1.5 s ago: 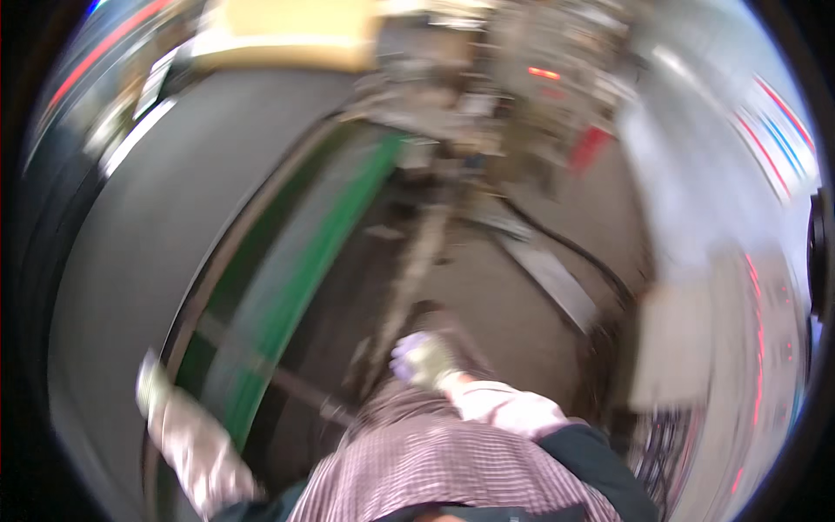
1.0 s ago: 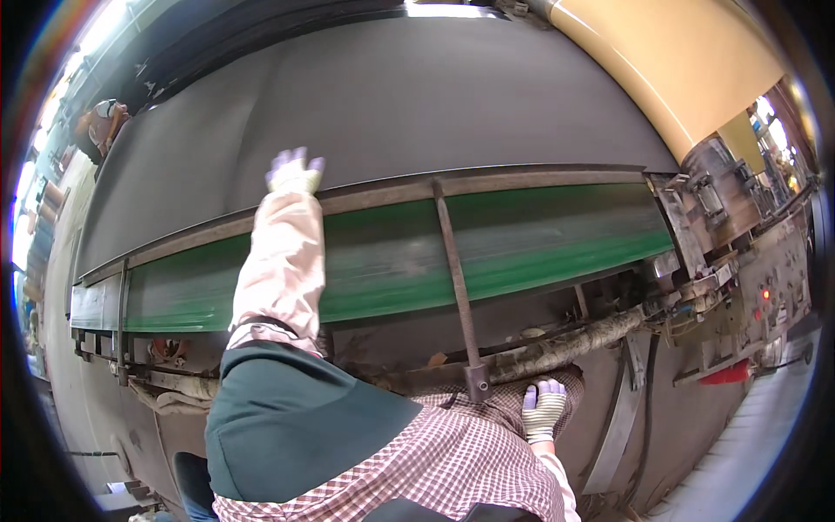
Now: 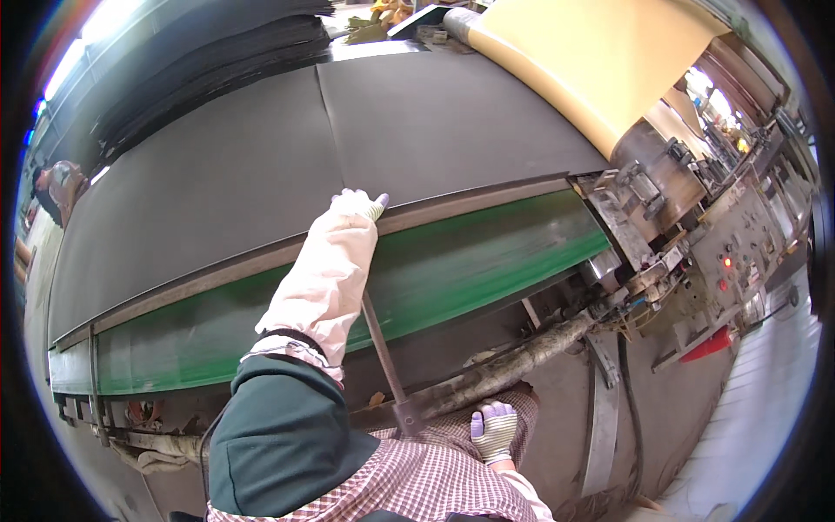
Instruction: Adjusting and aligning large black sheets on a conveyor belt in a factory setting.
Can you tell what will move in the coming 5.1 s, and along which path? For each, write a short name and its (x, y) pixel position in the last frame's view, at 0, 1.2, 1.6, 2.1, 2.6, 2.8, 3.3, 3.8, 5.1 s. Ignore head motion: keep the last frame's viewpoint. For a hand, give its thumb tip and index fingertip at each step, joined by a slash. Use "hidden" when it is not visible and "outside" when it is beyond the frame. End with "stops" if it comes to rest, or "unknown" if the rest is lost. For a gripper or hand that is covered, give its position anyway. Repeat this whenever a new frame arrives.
large black sheet: (196, 189) (304, 143) (439, 118) (514, 123) (439, 118) (373, 132) stops
large black sheet: hidden hidden hidden hidden hidden (112, 212) (119, 215) (172, 188) (362, 126)
left hand: (381, 198)/(354, 191) (294, 214)/(281, 213) (381, 180)/(368, 185) (413, 170)/(395, 172) (332, 194)/(325, 195) (316, 212)/(309, 213) (218, 234)/(194, 229) (317, 202)/(295, 195) (336, 202)/(319, 197)
right hand: (477, 415)/(482, 411) (467, 405)/(475, 402) (462, 400)/(470, 400) (449, 391)/(459, 391) (451, 399)/(461, 399) (467, 401)/(474, 399) (482, 399)/(488, 398) (477, 399)/(484, 397) (472, 399)/(478, 396)

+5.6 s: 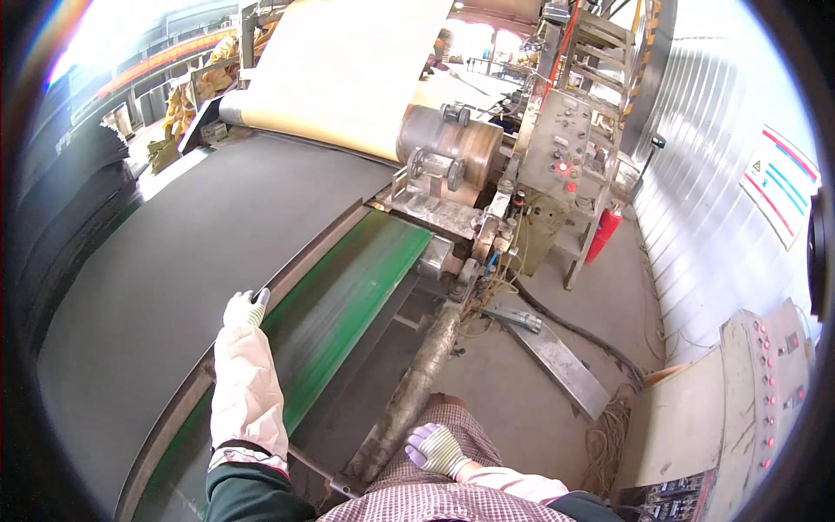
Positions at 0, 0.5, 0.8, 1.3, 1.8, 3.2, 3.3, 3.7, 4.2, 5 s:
large black sheet: (189, 254) (162, 301) (143, 328) (302, 177) (302, 177) (302, 177) (302, 177) (302, 177) hidden hidden
large black sheet: hidden hidden hidden hidden (72, 429) (143, 329) (151, 313) (179, 288) (199, 266) (150, 315)
left hand: (265, 290)/(250, 293) (150, 414)/(146, 404) (175, 374)/(175, 387) (129, 433)/(111, 431) (168, 386)/(153, 383) (157, 399)/(151, 400) (168, 385)/(161, 387) (223, 333)/(207, 335) (274, 286)/(260, 286) (179, 367)/(177, 379)

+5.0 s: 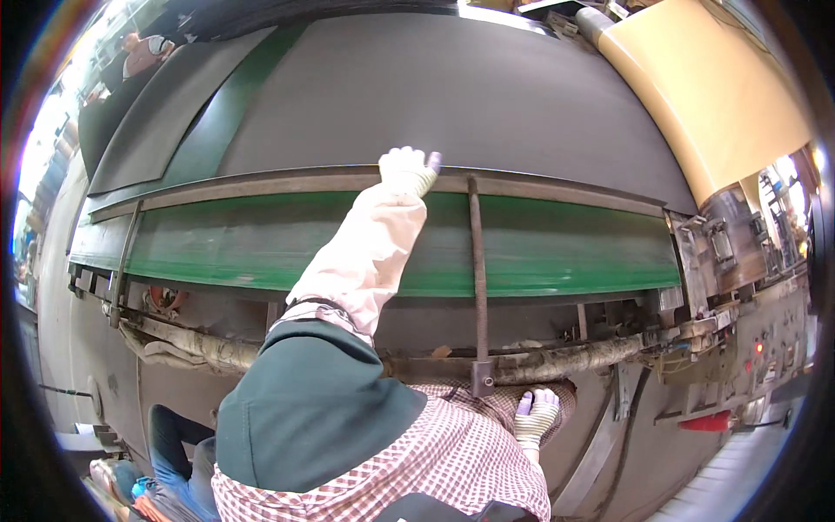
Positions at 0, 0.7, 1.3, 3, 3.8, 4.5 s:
large black sheet: (437, 98) (507, 102) (507, 102) hidden hidden hidden
large black sheet: (163, 111) (220, 111) (341, 86) (512, 105) (459, 95) (511, 105)
large black sheet: hidden hidden hidden hidden (187, 108) (238, 105)
left hand: (431, 156)/(413, 161) (294, 151)/(270, 137) (474, 162)/(451, 148) (562, 183)/(540, 173) (458, 156)/(439, 159) (345, 157)/(327, 140)

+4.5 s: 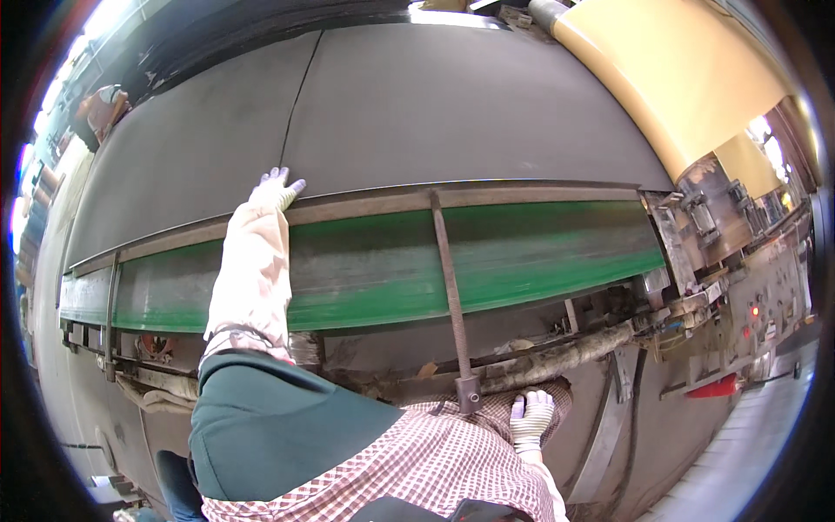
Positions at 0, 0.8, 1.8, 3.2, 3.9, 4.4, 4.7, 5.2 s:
large black sheet: (189, 150) (328, 113) (431, 109) (390, 113) (598, 128) stops
large black sheet: hidden hidden hidden (129, 168) (178, 145) (251, 120) (300, 107) (331, 100)
left hand: (303, 184)/(283, 169) (494, 168)/(459, 157) (379, 173)/(367, 167) (365, 170)/(351, 179) (290, 184)/(269, 170) (401, 171)/(377, 161) (476, 166)/(445, 162) (341, 153)/(321, 141)

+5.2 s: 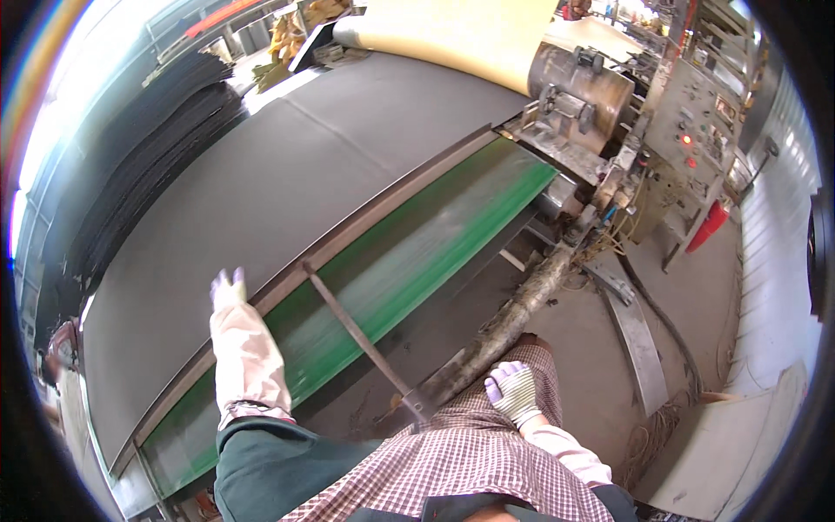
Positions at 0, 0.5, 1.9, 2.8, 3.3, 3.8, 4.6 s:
large black sheet: (209, 235) (242, 206) (286, 187) (304, 170) (366, 133) (405, 124) (445, 93)
large black sheet: hidden hidden hidden (75, 361) (75, 361) (75, 361) (289, 159)
left hand: (239, 271)/(222, 270) (265, 269)/(258, 272) (283, 266)/(279, 264) (271, 267)/(251, 266) (319, 230)/(306, 225) (395, 183)/(380, 178) (363, 208)/(341, 205)
right hand: (487, 383)/(493, 377) (485, 381)/(492, 377) (482, 383)/(487, 377) (516, 275)/(517, 263) (625, 173)/(634, 171) (681, 132)/(686, 133) (698, 134)/(704, 136)

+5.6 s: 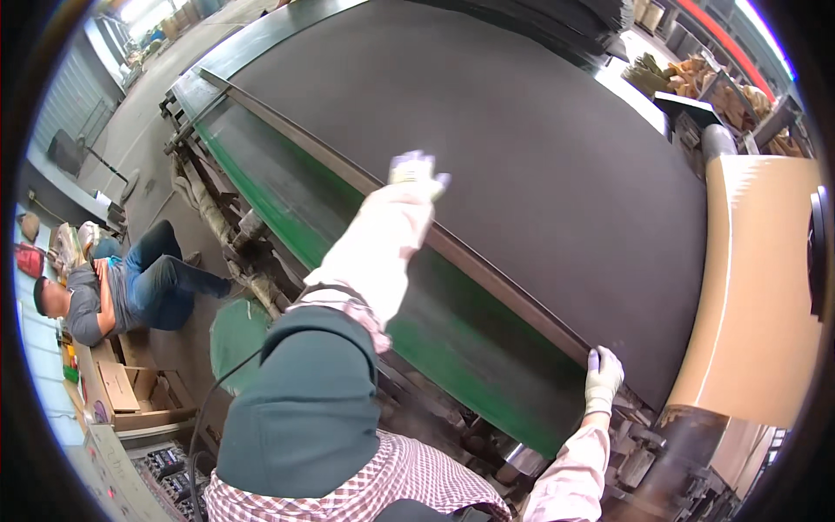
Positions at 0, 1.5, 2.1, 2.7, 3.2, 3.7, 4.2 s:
large black sheet: (496, 150) (630, 239) (637, 254) (624, 204) (656, 264) (656, 264) (687, 272)
large black sheet: hidden hidden hidden (565, 124) (565, 124) (564, 132) (505, 92)
left hand: (492, 207)/(483, 190) (527, 234)/(521, 214) (544, 256)/(540, 237) (534, 245)/(529, 228) (564, 288)/(564, 261) (505, 232)/(498, 226) (440, 172)/(435, 156)
right hand: (602, 370)/(613, 362) outside outside outside unknown

